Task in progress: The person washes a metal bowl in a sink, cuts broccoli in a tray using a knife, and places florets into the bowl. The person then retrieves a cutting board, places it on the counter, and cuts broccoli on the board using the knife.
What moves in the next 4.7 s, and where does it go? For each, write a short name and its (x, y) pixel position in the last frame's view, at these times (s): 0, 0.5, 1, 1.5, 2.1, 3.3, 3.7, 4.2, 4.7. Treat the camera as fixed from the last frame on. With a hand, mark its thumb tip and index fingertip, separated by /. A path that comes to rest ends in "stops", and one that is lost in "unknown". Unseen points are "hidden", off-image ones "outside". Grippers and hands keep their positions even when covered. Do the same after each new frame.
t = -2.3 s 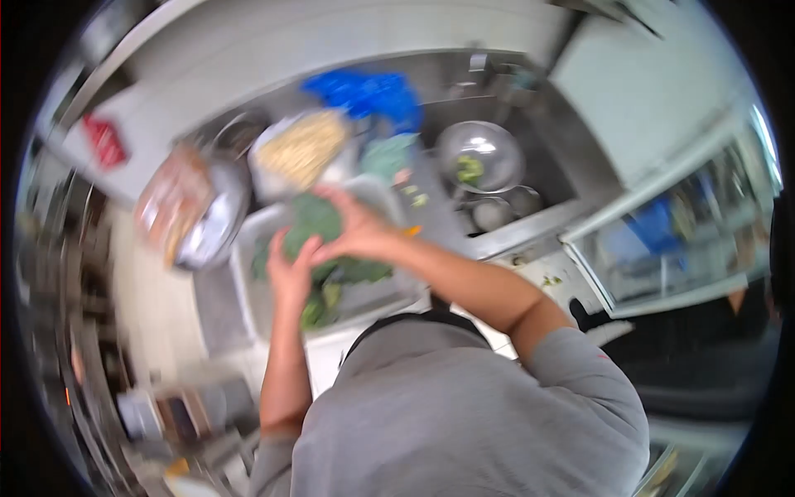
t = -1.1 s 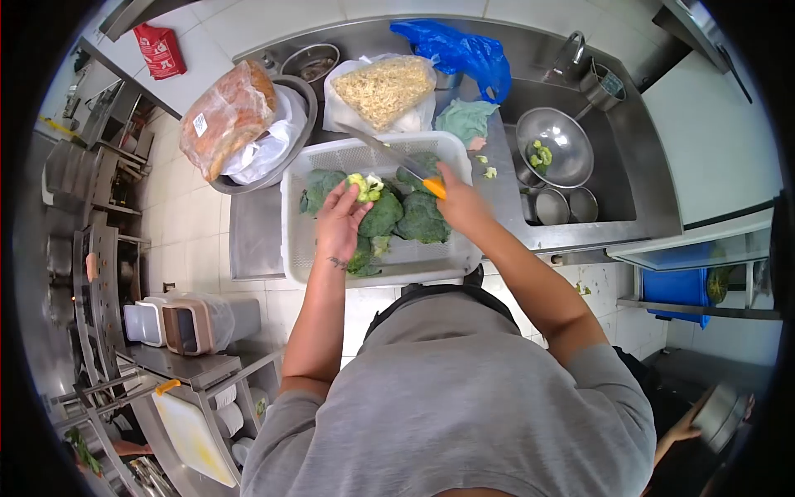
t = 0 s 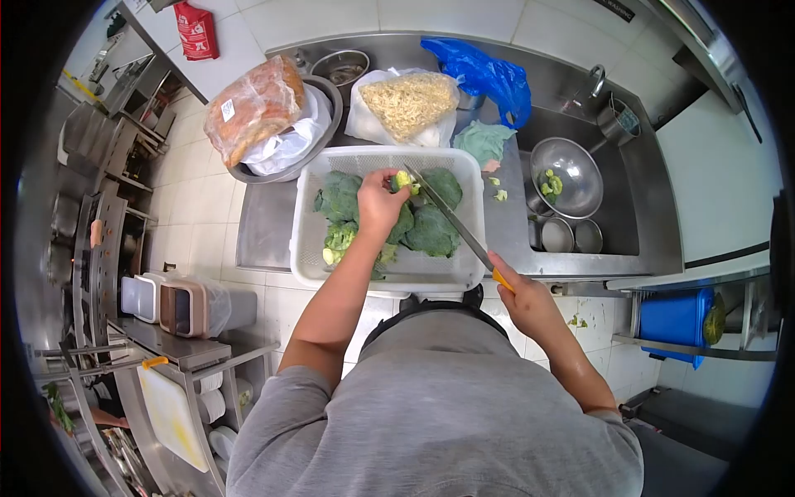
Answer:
knife with orange handle: (462, 231) (463, 196) (567, 226) (635, 361) (645, 387) (660, 355) hidden hidden hidden
small broccoli floret with pale stem: (404, 183) (397, 179) (502, 187) hidden hidden hidden hidden hidden hidden
left hand: (407, 189)/(393, 175) (405, 186)/(391, 174) (504, 198)/(491, 179) (632, 336)/(629, 326) (632, 333)/(629, 323) (668, 351)/(668, 354) (656, 333)/(657, 334) (668, 343)/(669, 345) (645, 374)/(645, 374)
right hand: (502, 288)/(494, 252) (491, 254)/(492, 217) (572, 292)/(588, 260) (620, 399)/(633, 389) (638, 410)/(644, 407) (721, 385)/(725, 375) unknown

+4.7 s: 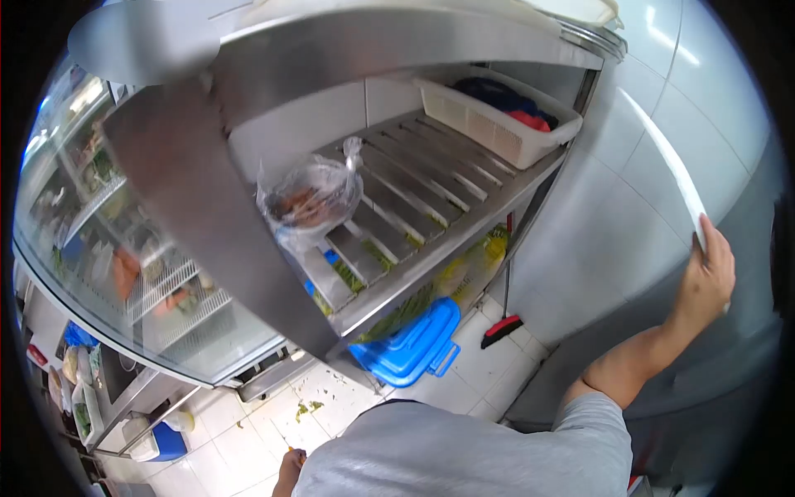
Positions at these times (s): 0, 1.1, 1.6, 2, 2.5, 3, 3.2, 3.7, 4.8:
knife with orange handle: hidden outside outside outside (91, 402) (89, 383) (86, 385) (78, 390) (99, 400)
white cutting board: (667, 155) (190, 403) (135, 400) (117, 393) (110, 396) (116, 394) (116, 395) (108, 396) (106, 396)
broccoli head: (85, 414) (85, 414) (85, 414) (85, 414) (85, 414) (85, 414) (85, 414) (84, 411) (104, 412)
left hand: (305, 448)/(304, 449) outside outside outside (93, 415)/(100, 411) (76, 415)/(71, 405) (78, 421)/(74, 412) (81, 418)/(73, 410) (97, 413)/(95, 405)
right hand: (702, 233)/(705, 218) (152, 418)/(150, 407) (147, 404)/(145, 398) (125, 405)/(122, 396) (108, 425)/(103, 410) (94, 400)/(96, 398) (91, 405)/(93, 399) (83, 409)/(85, 403) (102, 415)/(107, 410)

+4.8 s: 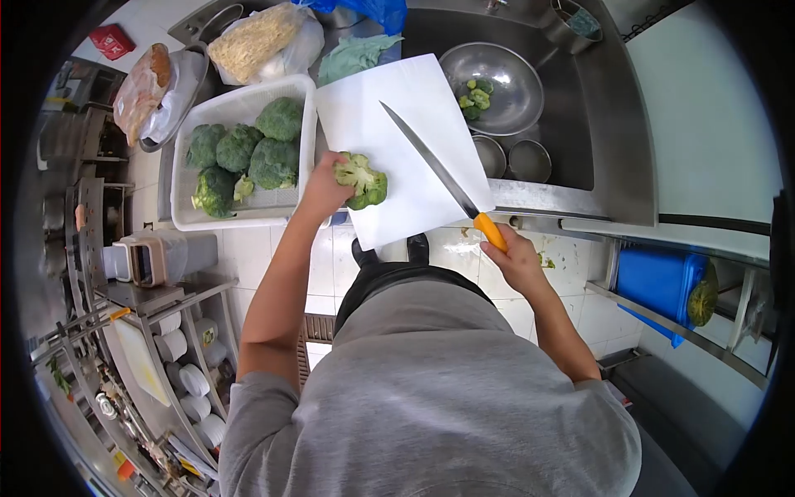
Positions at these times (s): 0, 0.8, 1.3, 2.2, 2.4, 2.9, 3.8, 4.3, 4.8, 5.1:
knife with orange handle: (450, 184) (434, 199) (396, 197) (423, 233) (420, 231) (436, 196) (448, 186) (448, 183) (391, 134) (402, 151)
broccoli head: (360, 180) (391, 152) (359, 157) (355, 147) (355, 147) (355, 147) (360, 147) (355, 151) (361, 160) (363, 156)
small broccoli floret: hidden hidden hidden (360, 199) (359, 198) (337, 205) hidden hidden hidden hidden
left hand: (353, 186)/(347, 162) (384, 174)/(370, 157) (356, 185)/(344, 170) (364, 207)/(352, 193) (363, 208)/(351, 196) (343, 209)/(328, 203) (368, 154)/(345, 139) (360, 152)/(329, 136) (383, 183)/(338, 151) (341, 145)/(342, 142)
right hand: (482, 244)/(488, 229) (473, 258)/(467, 222) (441, 246)/(424, 214) (481, 287)/(465, 253) (471, 279)/(451, 249) (484, 260)/(481, 224) (490, 257)/(492, 219) (484, 249)/(485, 211) (405, 189)/(413, 152) (353, 162)/(370, 131)

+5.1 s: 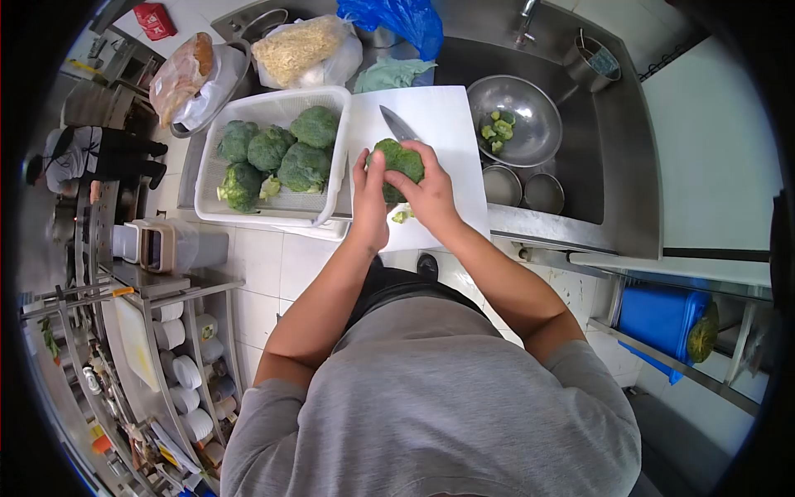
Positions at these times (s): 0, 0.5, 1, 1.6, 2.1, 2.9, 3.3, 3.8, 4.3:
knife with orange handle: (404, 132) (404, 132) (404, 132) (404, 132) (404, 132) (404, 132) (404, 132) (436, 170) (450, 152)
broccoli head: (396, 169) (375, 146) (364, 140) (376, 163) (368, 171) (358, 139) (370, 142) (358, 158) (375, 191)
broccoli floret with pale stalk: hidden (404, 138) (409, 148) (414, 160) stops
left hand: (378, 156)/(376, 154) (361, 127)/(360, 128) (370, 138)/(356, 130) (380, 175)/(371, 139) (377, 147)/(383, 146) (352, 114)/(358, 116) (367, 118)/(372, 125) (348, 135)/(367, 143) (384, 205)/(369, 171)
right hand: (387, 173)/(405, 147) (416, 125)/(406, 127) (393, 133)/(406, 134) (384, 175)/(387, 179) (357, 163)/(374, 144) (337, 154)/(378, 111) (391, 125)/(378, 129) (444, 204)/(457, 182) (455, 201)/(470, 176)

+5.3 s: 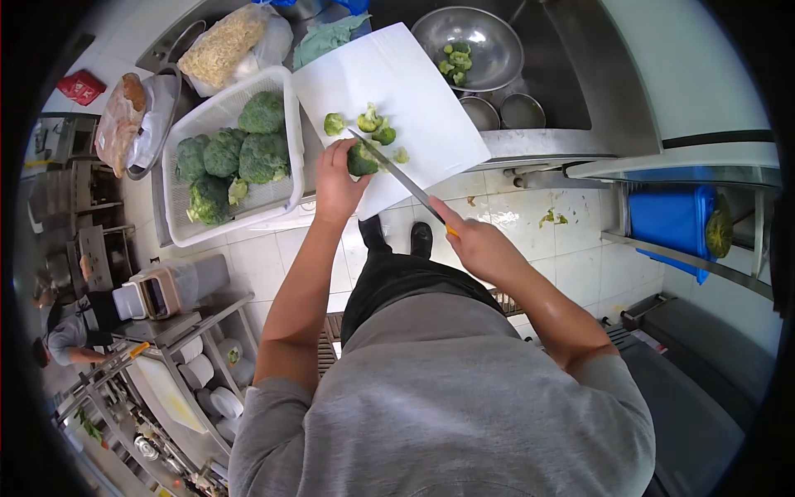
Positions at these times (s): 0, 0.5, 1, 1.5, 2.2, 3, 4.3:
knife with orange handle: (412, 188) (383, 172) (400, 180) (438, 161) (421, 118) stops
broccoli head: (363, 158) (356, 163) (349, 163) (351, 162) (350, 166) (310, 169) (342, 169)
small dark green broccoli floret: (385, 134) (385, 134) (385, 134) (385, 134) (385, 134) (369, 139) (375, 124)
left hand: (368, 175)/(353, 141) (359, 180)/(343, 149) (357, 183)/(327, 156) (356, 182)/(327, 153) (355, 188)/(328, 155) (296, 174)/(303, 163) (335, 177)/(324, 153)
right hand: (451, 239)/(437, 197) (430, 220)/(404, 183) (435, 221)/(424, 181) (460, 204)/(454, 165) (446, 135)/(465, 117) (362, 135)/(360, 136) (429, 73)/(426, 73)

